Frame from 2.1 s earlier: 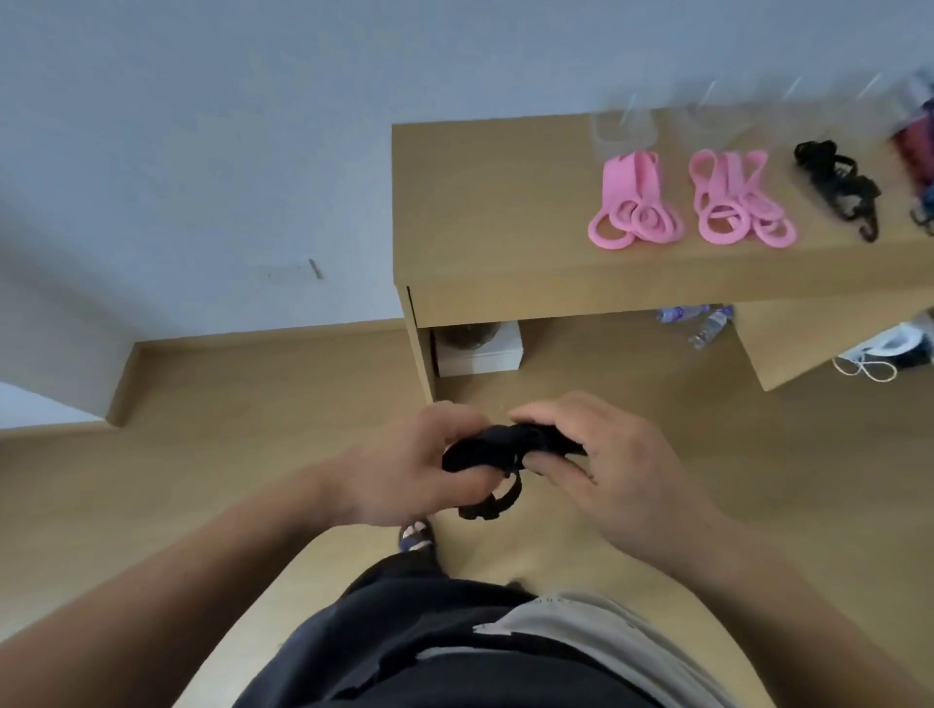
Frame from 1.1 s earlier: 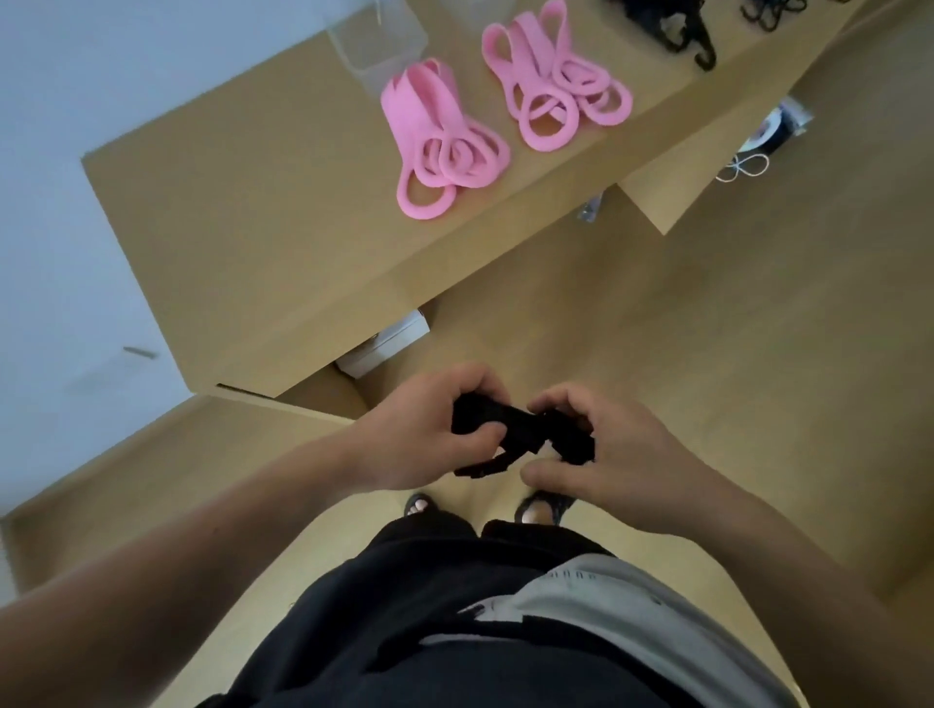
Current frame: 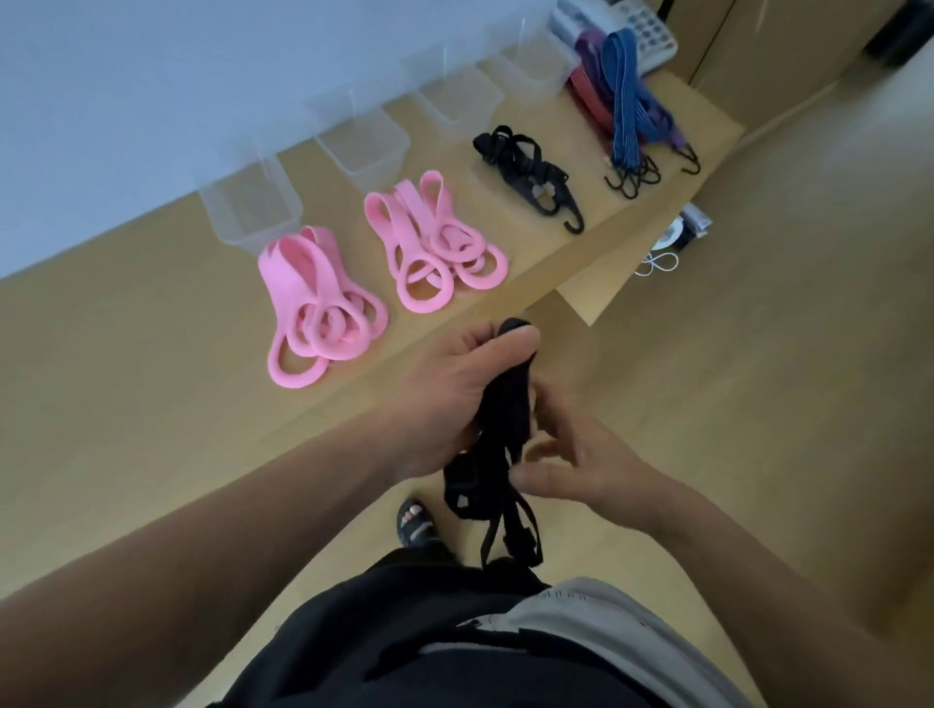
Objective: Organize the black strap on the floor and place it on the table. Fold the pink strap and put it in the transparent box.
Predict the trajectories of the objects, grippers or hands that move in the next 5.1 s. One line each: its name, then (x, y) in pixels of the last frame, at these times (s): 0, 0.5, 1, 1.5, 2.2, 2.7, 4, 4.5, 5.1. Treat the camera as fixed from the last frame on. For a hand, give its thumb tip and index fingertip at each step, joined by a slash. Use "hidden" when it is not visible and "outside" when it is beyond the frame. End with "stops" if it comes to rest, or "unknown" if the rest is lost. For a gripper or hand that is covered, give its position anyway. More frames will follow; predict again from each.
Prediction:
black strap bundle: (501, 445) (501, 311) (561, 195) (532, 168) (512, 170) (513, 168) (511, 177) stops
pink strap with loop handles: (314, 299) (314, 299) (314, 299) (314, 299) (314, 299) (314, 299) (313, 303) (305, 223) (298, 274)
left hand: (533, 339)/(530, 359) (462, 259)/(474, 273) (534, 230)/(535, 236) (517, 185)/(514, 167) (511, 189)/(508, 161) (500, 185)/(491, 171) (300, 342)/(278, 295) (258, 194)/(270, 202) (220, 195)/(249, 237)
right hand: (501, 476)/(502, 375) (490, 287)/(486, 278) (562, 182)/(565, 176) (526, 172)/(516, 146) (526, 203)/(514, 164) (522, 185)/(511, 143) (334, 333)/(331, 322) (294, 157)/(278, 138) (257, 205)/(255, 208)

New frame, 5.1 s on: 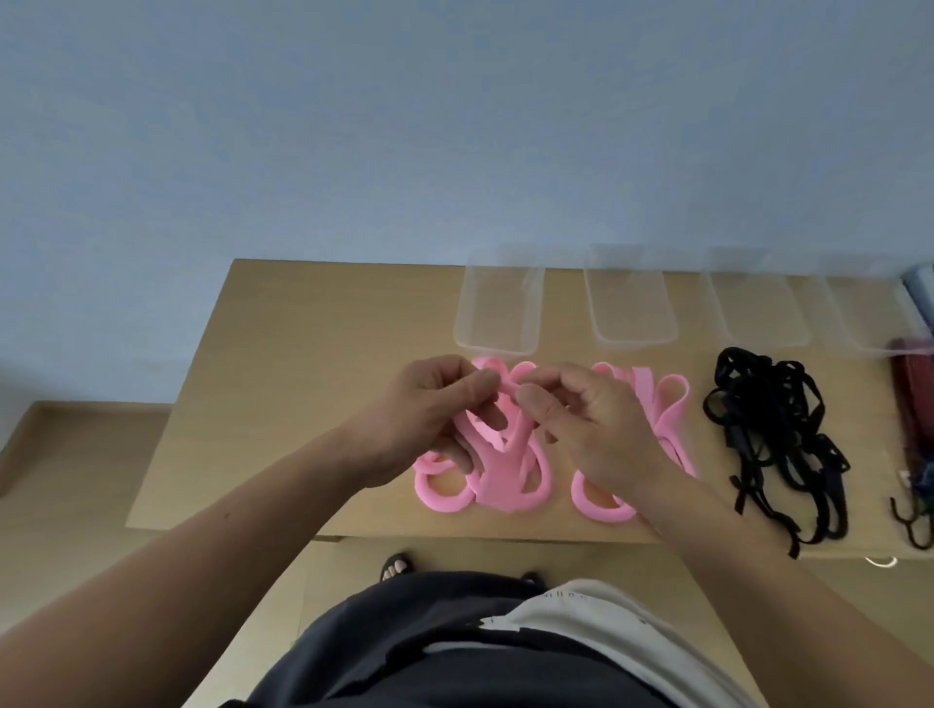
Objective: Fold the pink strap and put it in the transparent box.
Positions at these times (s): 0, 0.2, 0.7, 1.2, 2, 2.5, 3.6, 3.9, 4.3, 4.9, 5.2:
left hand: (495, 376)/(490, 405) (498, 409)/(487, 402) (486, 427)/(487, 447) (490, 437)/(501, 423) (490, 417)/(483, 435) (493, 427)/(497, 392) (496, 441)/(489, 410) (490, 456)/(483, 424) (488, 428)/(480, 403) (494, 448)/(488, 424) (493, 414)/(491, 410)
right hand: (518, 390)/(513, 388) (507, 397)/(499, 409) (499, 440)/(501, 432) (520, 428)/(510, 401) (509, 444)/(509, 433) (513, 413)/(498, 400) (510, 431)/(507, 401) (501, 438)/(503, 403) (497, 436)/(503, 390) (502, 426)/(507, 388) (494, 435)/(505, 399)

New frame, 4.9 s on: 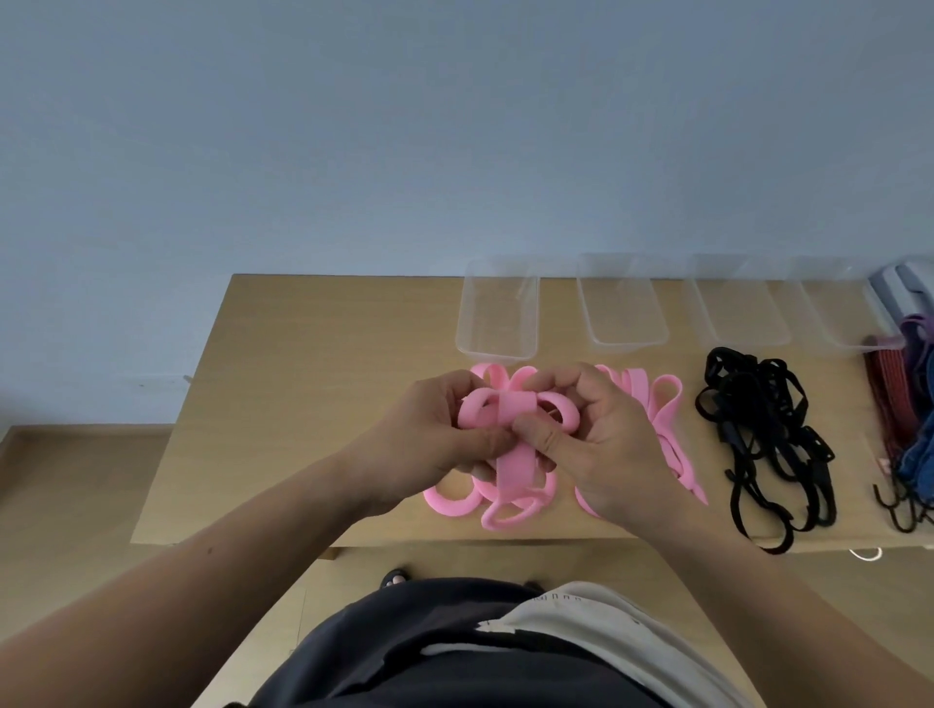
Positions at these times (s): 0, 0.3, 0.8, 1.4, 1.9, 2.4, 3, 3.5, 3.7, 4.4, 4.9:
pink strap with loop handles: (517, 434) (513, 440) (514, 423) (511, 417) (513, 422) (493, 438) (484, 436) (455, 432) (445, 425) (419, 406) (409, 410)
left hand: (511, 443)/(503, 421) (510, 410)/(505, 408) (507, 437)/(508, 375) (505, 423)/(502, 402) (502, 445)/(504, 424) (494, 419)/(498, 395) (480, 416)/(481, 427) (458, 450)/(461, 412) (443, 451)/(449, 398) (409, 412)/(394, 390) (380, 392)/(381, 392)
right hand: (518, 421)/(521, 385) (511, 431)/(521, 395) (525, 415)/(518, 385) (517, 412)/(515, 390) (514, 416)/(515, 390) (507, 404)/(510, 389) (485, 434)/(498, 387) (462, 427)/(466, 408) (456, 418)/(455, 412) (414, 419)/(428, 379) (417, 416)/(427, 388)

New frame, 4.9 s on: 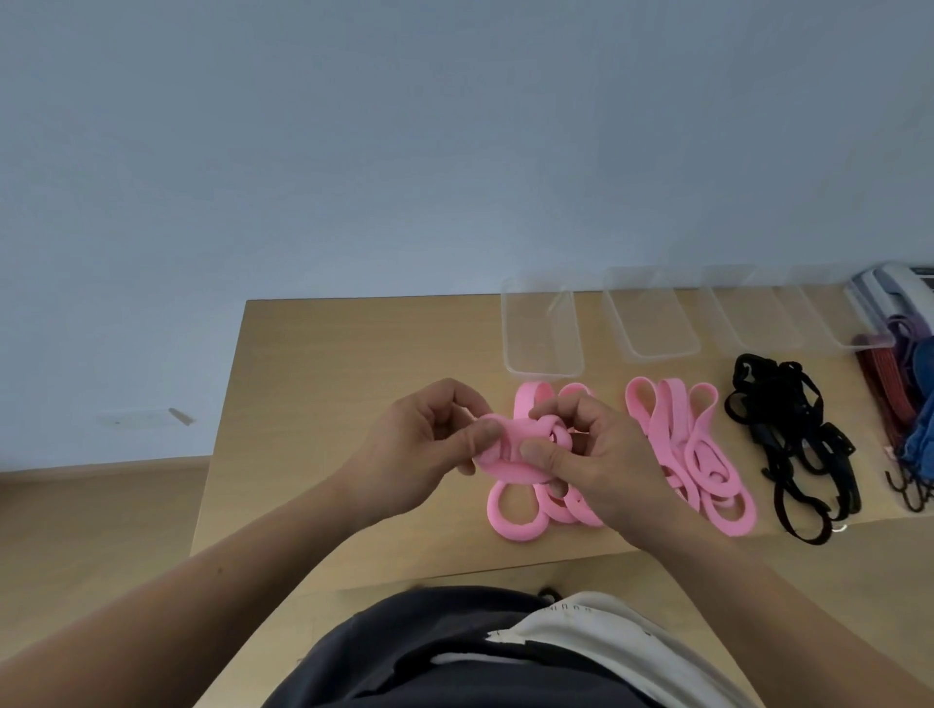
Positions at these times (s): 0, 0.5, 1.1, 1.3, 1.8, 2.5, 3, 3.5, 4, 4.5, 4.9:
pink strap with loop handles: (521, 445) (518, 432) (549, 328) (543, 308) (524, 313) (525, 306) (533, 309) stops
pink strap with loop handles: hidden hidden (582, 453) (582, 453) (582, 453) (582, 453) (582, 453) (582, 453) (607, 453) (649, 460) (647, 498)
left hand: (498, 430)/(490, 428) (504, 416)/(511, 414) (521, 311)/(522, 316) (506, 308)/(488, 301) (503, 317)/(497, 305) (502, 309)/(495, 293) (504, 348)/(495, 324) (528, 477)/(538, 468) (623, 474)/(631, 432) (693, 420)/(679, 438) (665, 495)/(670, 478)
right hand: (522, 449)/(530, 420) (519, 437)/(530, 410) (555, 351)/(559, 324) (552, 320)/(554, 302) (545, 322)/(544, 309) (539, 338)/(534, 303) (559, 355)/(556, 334) (584, 523)/(585, 487) (663, 455)/(655, 450) (686, 429)/(683, 406) (692, 467)/(666, 462)

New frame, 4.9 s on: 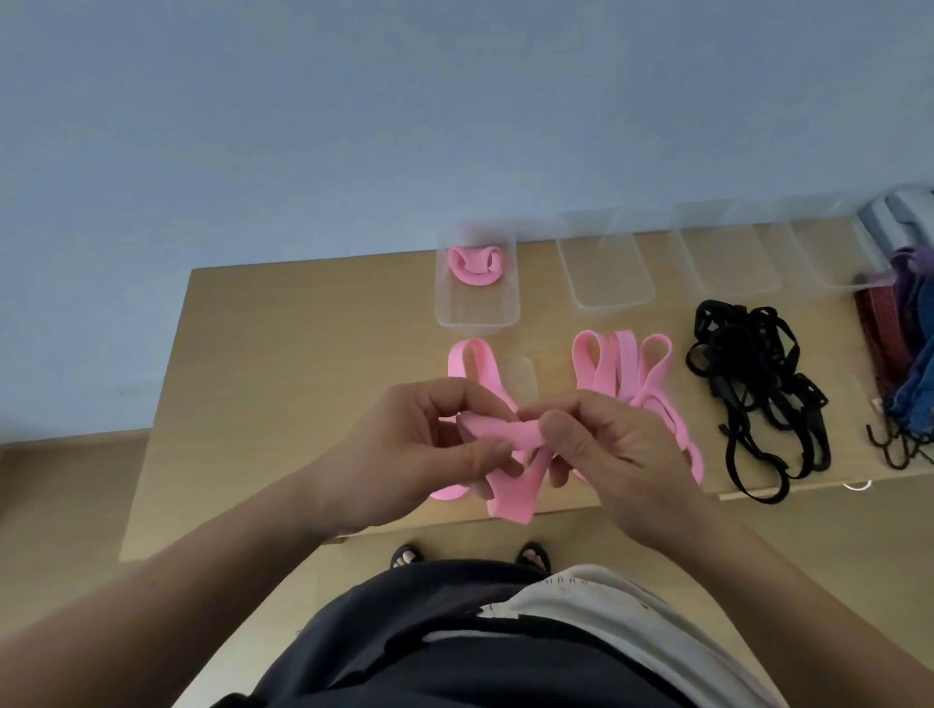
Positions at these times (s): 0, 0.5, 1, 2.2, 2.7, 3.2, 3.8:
pink strap with loop handles: (514, 455) (519, 449) (513, 415) (520, 417) (516, 417) (523, 415) (514, 427)
left hand: (503, 452)/(513, 434) (506, 421)/(505, 436) (497, 427)/(500, 382) (510, 440)/(498, 403) (508, 428)/(500, 399) (511, 437)/(501, 396) (509, 425)/(505, 390)
right hand: (540, 422)/(522, 418) (525, 433)/(526, 425) (520, 412)/(515, 391) (527, 429)/(530, 392) (526, 426)/(521, 375) (518, 410)/(528, 384) (516, 397)/(521, 387)

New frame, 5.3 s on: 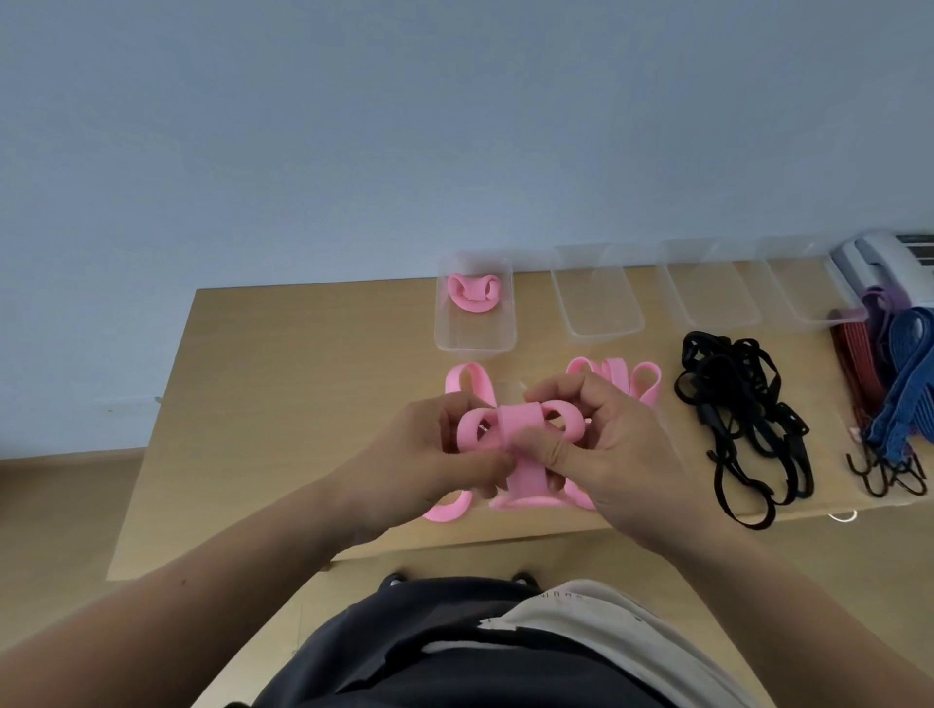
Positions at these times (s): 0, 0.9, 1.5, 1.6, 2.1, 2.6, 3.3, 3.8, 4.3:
pink strap with loop handles: (521, 441) (514, 464) (504, 461) (501, 451) (506, 438) (501, 427) (518, 418) (500, 436) (470, 417)
left hand: (507, 467)/(506, 443) (507, 472)/(504, 419) (504, 455)/(494, 436) (504, 455)/(493, 425) (506, 456)/(502, 422) (500, 444)/(499, 408) (496, 435)/(482, 411) (504, 436)/(522, 393) (454, 409)/(466, 383)
right hand: (521, 438)/(524, 406) (523, 448)/(513, 413) (504, 480)/(505, 415) (508, 472)/(503, 425) (503, 457)/(515, 406) (511, 450)/(510, 400) (521, 404)/(513, 400) (507, 429)/(492, 404) (489, 427)/(503, 394)

